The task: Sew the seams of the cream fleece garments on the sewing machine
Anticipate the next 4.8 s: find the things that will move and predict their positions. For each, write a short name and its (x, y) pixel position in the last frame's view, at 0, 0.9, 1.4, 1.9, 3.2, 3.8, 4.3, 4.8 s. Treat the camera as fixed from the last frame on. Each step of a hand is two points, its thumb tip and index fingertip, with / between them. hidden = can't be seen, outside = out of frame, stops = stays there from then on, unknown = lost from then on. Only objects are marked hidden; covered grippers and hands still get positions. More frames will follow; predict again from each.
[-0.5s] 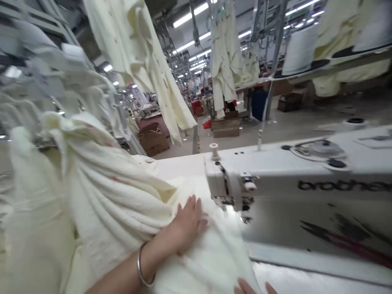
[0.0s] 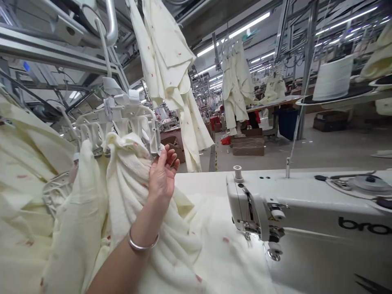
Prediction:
cream fleece garment with pink prints: (171, 225) (171, 225) (159, 221) (167, 220) (170, 222) (171, 223) (170, 221) (172, 214)
small white printed label: (162, 150) (247, 291) (254, 279) (259, 271) (262, 280) (263, 280) (262, 278) (251, 250)
left hand: (164, 149)/(166, 147) (250, 286)/(238, 291) (230, 246)/(232, 250) (253, 265)/(249, 268) (250, 290)/(261, 278) outside/(266, 289) outside/(266, 290) (237, 277)/(250, 259)

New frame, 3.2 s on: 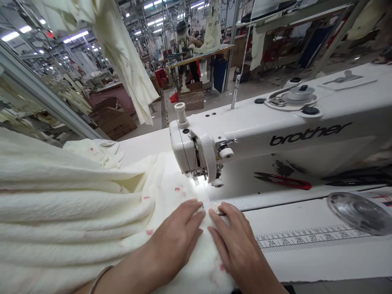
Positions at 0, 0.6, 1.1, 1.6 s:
cream fleece garment with pink prints: (101, 212) (104, 211) (102, 211) (108, 198)
small white printed label: (205, 210) (206, 209) (205, 207) (196, 189)
left hand: (197, 224)/(205, 210) (198, 236)/(208, 213) (199, 236)/(208, 214) (187, 216)/(196, 197)
right hand: (216, 226)/(211, 212) (217, 226)/(211, 213) (221, 211)/(212, 205) (216, 195)/(200, 187)

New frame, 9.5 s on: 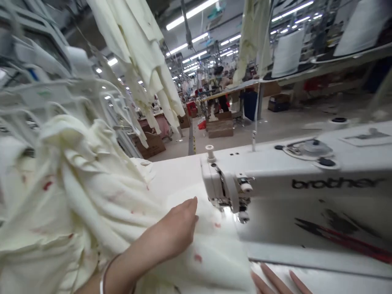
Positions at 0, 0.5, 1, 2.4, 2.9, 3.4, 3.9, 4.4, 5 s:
cream fleece garment with pink prints: (116, 204) (103, 211) (103, 211) (135, 212) (142, 213) (144, 213) (144, 212) (141, 215) (142, 215)
small white printed label: hidden (138, 132) (207, 258) hidden (228, 238) stops
left hand: (194, 211)/(198, 198) (142, 132)/(141, 132) (204, 264)/(200, 274) (215, 224)/(215, 229) (223, 233)/(222, 237) (221, 232)/(221, 236) (217, 230)/(219, 229) (220, 268)/(232, 243) (220, 268)/(233, 245)

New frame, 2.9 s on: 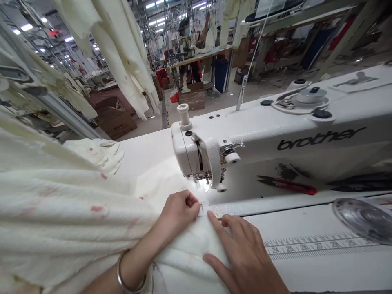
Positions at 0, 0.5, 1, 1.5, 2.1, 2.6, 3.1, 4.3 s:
cream fleece garment with pink prints: (98, 212) (101, 211) (101, 210) (97, 215) (98, 215) (96, 214) (102, 207) (104, 197)
small white printed label: (203, 209) (203, 209) (204, 209) (204, 209) (204, 209) (204, 208) (197, 193) hidden
left hand: (198, 205)/(198, 210) (197, 205)/(197, 208) (193, 204)/(194, 202) (196, 239)/(207, 214) (196, 238)/(207, 215) (198, 239)/(207, 215) (190, 221)/(198, 200) (189, 203)/(194, 188)
right hand: (210, 249)/(211, 215) (210, 248)/(210, 214) (210, 247)/(210, 215) (210, 246)/(211, 216) (209, 246)/(212, 216) (215, 219)/(211, 205) (217, 203)/(200, 189) (217, 210)/(202, 191)

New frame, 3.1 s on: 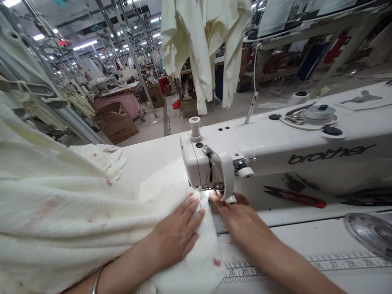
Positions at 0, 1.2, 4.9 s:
cream fleece garment with pink prints: (107, 216) (109, 206) hidden
left hand: (196, 233)/(204, 211) (195, 214)/(199, 198) outside
right hand: (224, 214)/(206, 199) (224, 222)/(208, 201) unknown

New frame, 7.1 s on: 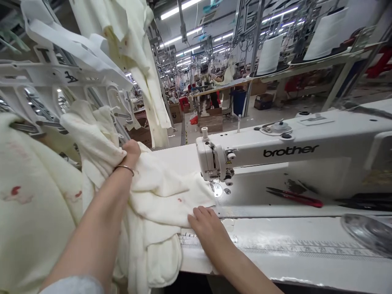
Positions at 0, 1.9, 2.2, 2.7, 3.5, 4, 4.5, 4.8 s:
cream fleece garment with pink prints: (147, 192) (144, 189) (154, 187) (154, 187) (154, 187) (154, 187) (142, 186) (147, 190)
small white printed label: hidden hidden hidden (142, 119) (202, 215) (208, 216) (210, 204) hidden
left hand: (149, 145)/(144, 142) (185, 202)/(185, 188) (140, 120)/(137, 118) (141, 113)/(141, 115) (206, 217)/(201, 223) (208, 212)/(203, 220) (203, 195)/(203, 200) (197, 188)/(198, 191)

